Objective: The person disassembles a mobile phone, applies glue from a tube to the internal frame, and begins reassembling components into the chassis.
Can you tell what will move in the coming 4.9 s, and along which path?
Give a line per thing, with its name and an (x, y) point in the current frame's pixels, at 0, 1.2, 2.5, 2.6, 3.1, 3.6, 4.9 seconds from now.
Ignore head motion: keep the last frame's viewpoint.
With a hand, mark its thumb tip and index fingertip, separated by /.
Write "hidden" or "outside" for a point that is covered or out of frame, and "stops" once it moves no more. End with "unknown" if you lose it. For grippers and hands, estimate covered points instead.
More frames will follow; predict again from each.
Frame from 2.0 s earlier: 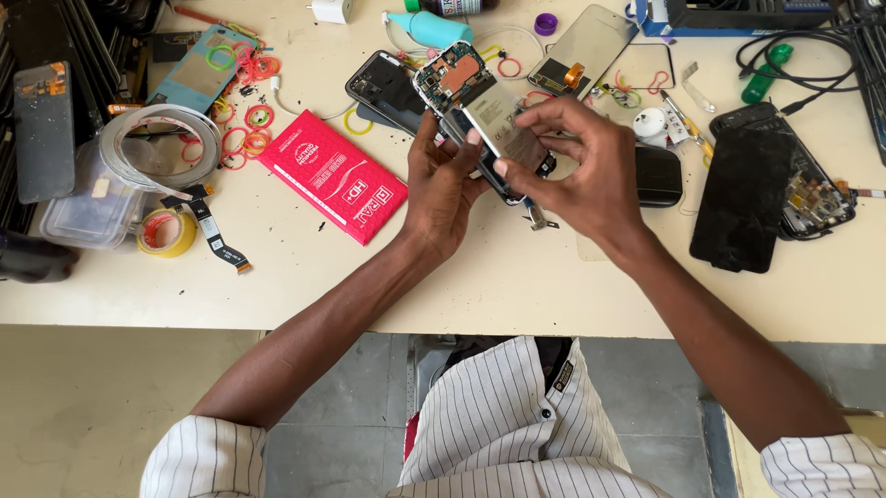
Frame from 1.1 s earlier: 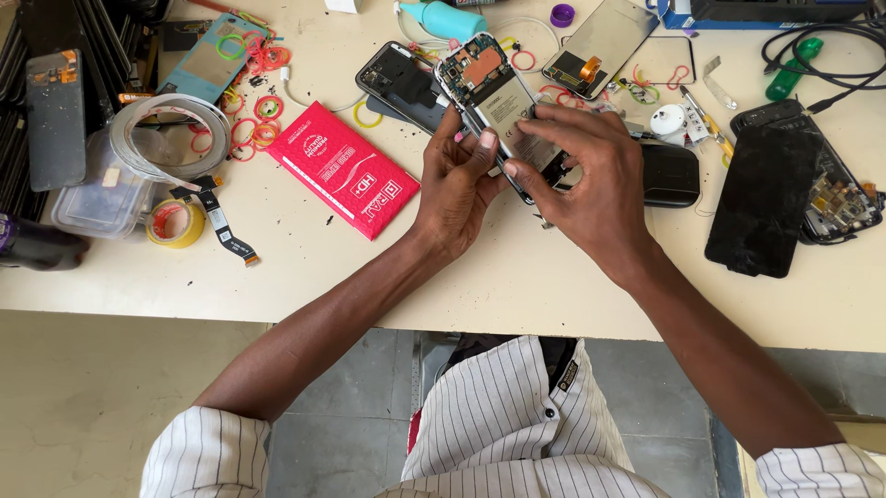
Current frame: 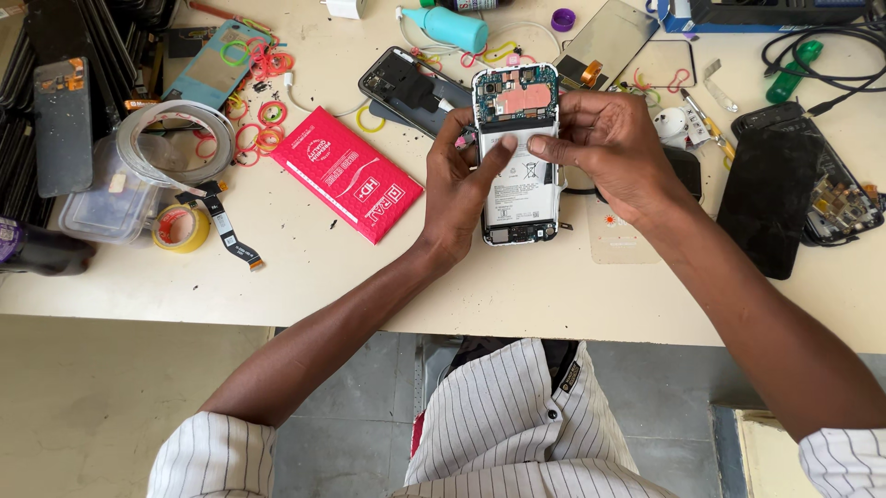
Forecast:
opened phone chassis with white battery and circuit board: (518, 154) (527, 158) (525, 154) (524, 152) (525, 161) (542, 149) (552, 140)
left hand: (513, 141)/(497, 122) (523, 146)/(506, 121) (507, 136)/(504, 103) (500, 128)/(500, 96) (513, 136)/(511, 105) (523, 153)/(517, 108) (535, 171)/(522, 89)
right hand: (532, 150)/(531, 119) (553, 119)/(545, 125) (549, 134)/(564, 126) (551, 130)/(559, 122) (549, 140)/(560, 126) (555, 140)/(576, 95) (566, 120)/(588, 94)

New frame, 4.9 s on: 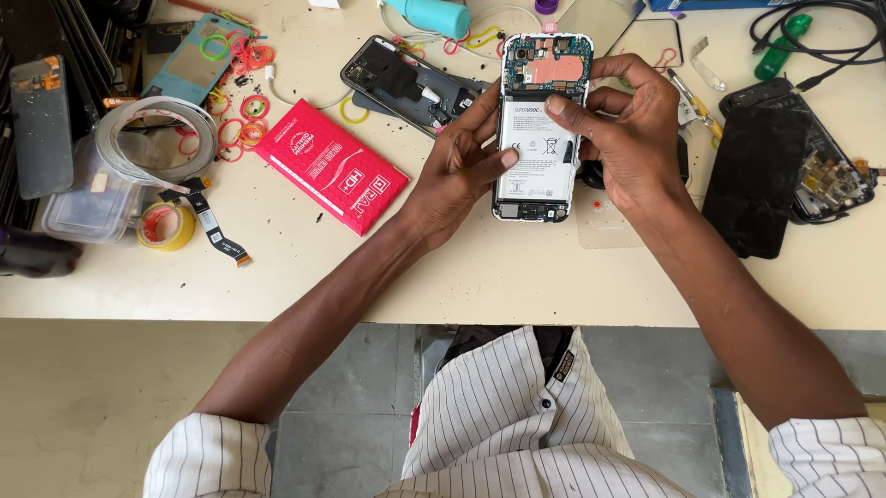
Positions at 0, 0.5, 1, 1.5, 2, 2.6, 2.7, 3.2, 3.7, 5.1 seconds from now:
opened phone chassis with white battery and circuit board: (540, 127) (559, 108) (549, 117) (516, 115) (517, 119) (506, 129) (505, 130) (506, 131) (488, 114) (497, 145)
left hand: (523, 159)/(509, 75) (523, 175)/(533, 111) (514, 130)/(523, 123) (510, 142)/(492, 116) (515, 144)/(492, 117) (551, 177)/(493, 112) (544, 178)/(493, 112) (542, 189)/(490, 99) (515, 159)/(464, 86) (505, 121)/(505, 113)
right hand: (554, 106)/(576, 79) (575, 84)/(599, 62) (559, 94)/(584, 63) (554, 124)/(552, 61) (539, 143)/(550, 60) (523, 151)/(537, 71) (523, 152)/(536, 73) (526, 151)/(542, 75) (527, 161)/(515, 119) (529, 163)/(524, 143)

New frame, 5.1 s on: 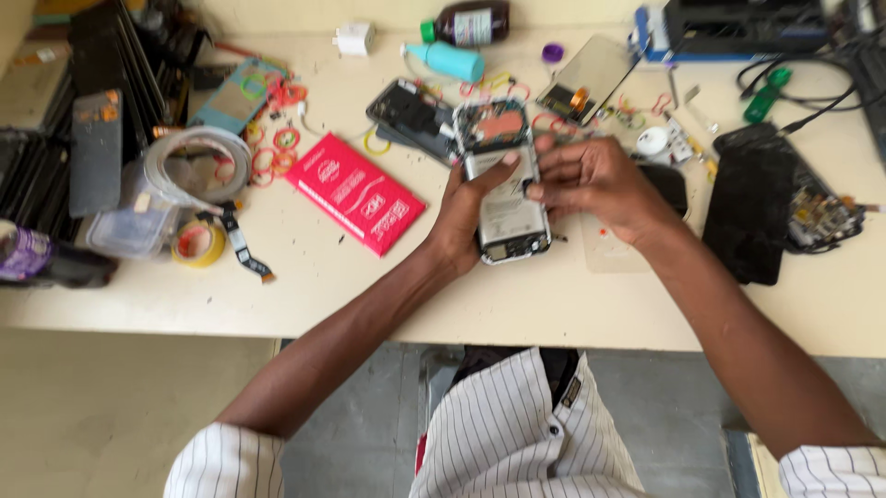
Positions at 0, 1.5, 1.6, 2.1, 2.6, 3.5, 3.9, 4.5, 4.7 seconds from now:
opened phone chassis with white battery and circuit board: (504, 180) (401, 162) (411, 158) (428, 141) (387, 140) (430, 155) (452, 151) (462, 148) (463, 150)
black phone midframe housing: (422, 118) (425, 107) (429, 103) (448, 99) (400, 91) (449, 121) (496, 111) (565, 115) (560, 131)
left hand: (512, 159)/(511, 153) (424, 132)/(417, 124) (437, 130)/(431, 119) (455, 122)/(448, 102) (403, 118)/(398, 98) (450, 147)/(453, 116) (488, 145)/(487, 121) (476, 110)/(486, 118) (490, 136)/(485, 125)
right hand: (533, 196)/(528, 179) (465, 172)/(484, 128) (466, 180)/(478, 141) (488, 168)/(489, 148) (489, 124)/(483, 121) (511, 121)/(511, 110) (540, 128)/(533, 118) (562, 167)/(541, 172) (560, 187)/(539, 197)

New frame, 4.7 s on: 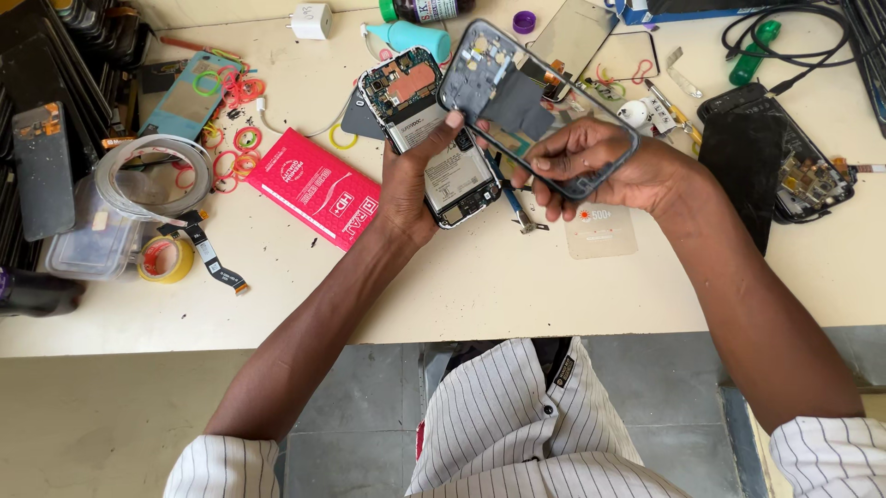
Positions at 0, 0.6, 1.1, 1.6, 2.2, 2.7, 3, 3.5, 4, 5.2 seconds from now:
opened phone chassis with white battery and circuit board: (432, 137) (411, 139) (448, 151) (466, 148) (458, 146) (457, 146) (457, 145) (459, 144) (459, 134) (461, 133)
black phone midframe housing: (536, 108) (506, 113) (494, 86) (480, 111) (486, 112) (463, 140) (463, 140) (463, 140) (464, 130) (465, 131)
left hand: (459, 119)/(454, 105) (445, 121)/(427, 107) (377, 109)/(461, 102) (408, 113)/(459, 99) (396, 114)/(447, 96) (399, 114)/(454, 95) (404, 112)/(456, 90) (405, 114)/(451, 86) (421, 116)/(419, 77) (450, 121)/(422, 64)
right hand: (542, 169)/(520, 181) (581, 81)/(503, 102) (535, 121)/(501, 83) (509, 152)/(495, 95) (515, 144)/(502, 82) (467, 187)/(454, 126) (460, 187)/(447, 127) (464, 183)/(447, 125) (467, 179)/(451, 122) (473, 186)/(463, 113)

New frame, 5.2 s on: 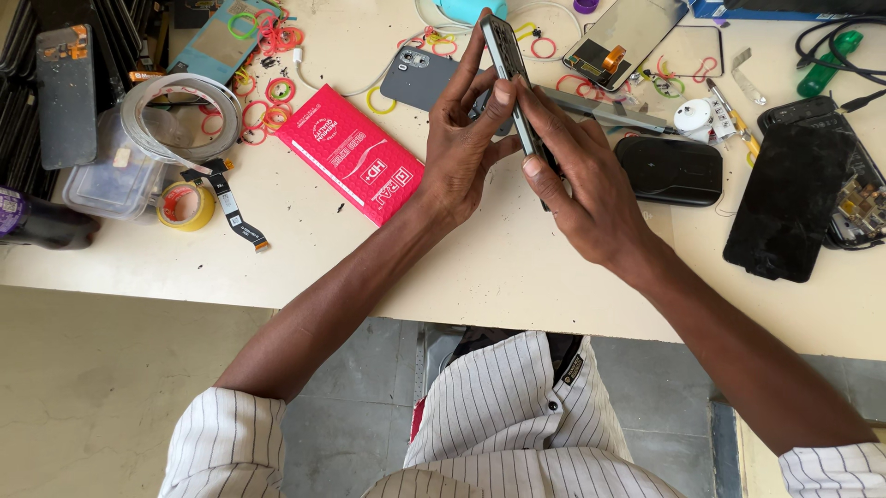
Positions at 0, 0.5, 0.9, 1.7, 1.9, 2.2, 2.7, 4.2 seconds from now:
opened phone chassis with white battery and circuit board: (518, 108) (528, 116) (524, 110) (512, 101) (517, 101) (515, 101) (516, 91) (561, 69)
black phone midframe housing: (522, 107) (532, 114) (529, 107) (516, 97) (521, 98) (519, 98) (520, 87) (566, 65)
left hand: (509, 93)/(480, 29) (539, 122)/(492, 20) (523, 100)/(481, 31) (497, 70)/(435, 30) (501, 71)/(436, 29) (496, 66)/(446, 23) (465, 51)/(474, 42) (530, 71)/outside
right hand: (527, 166)/(525, 86) (532, 167)/(534, 79) (532, 178)/(541, 78) (537, 159)/(565, 148) (543, 153)/(569, 154) (536, 156)/(564, 146) (559, 142)/(589, 114) (584, 123)/(618, 130)

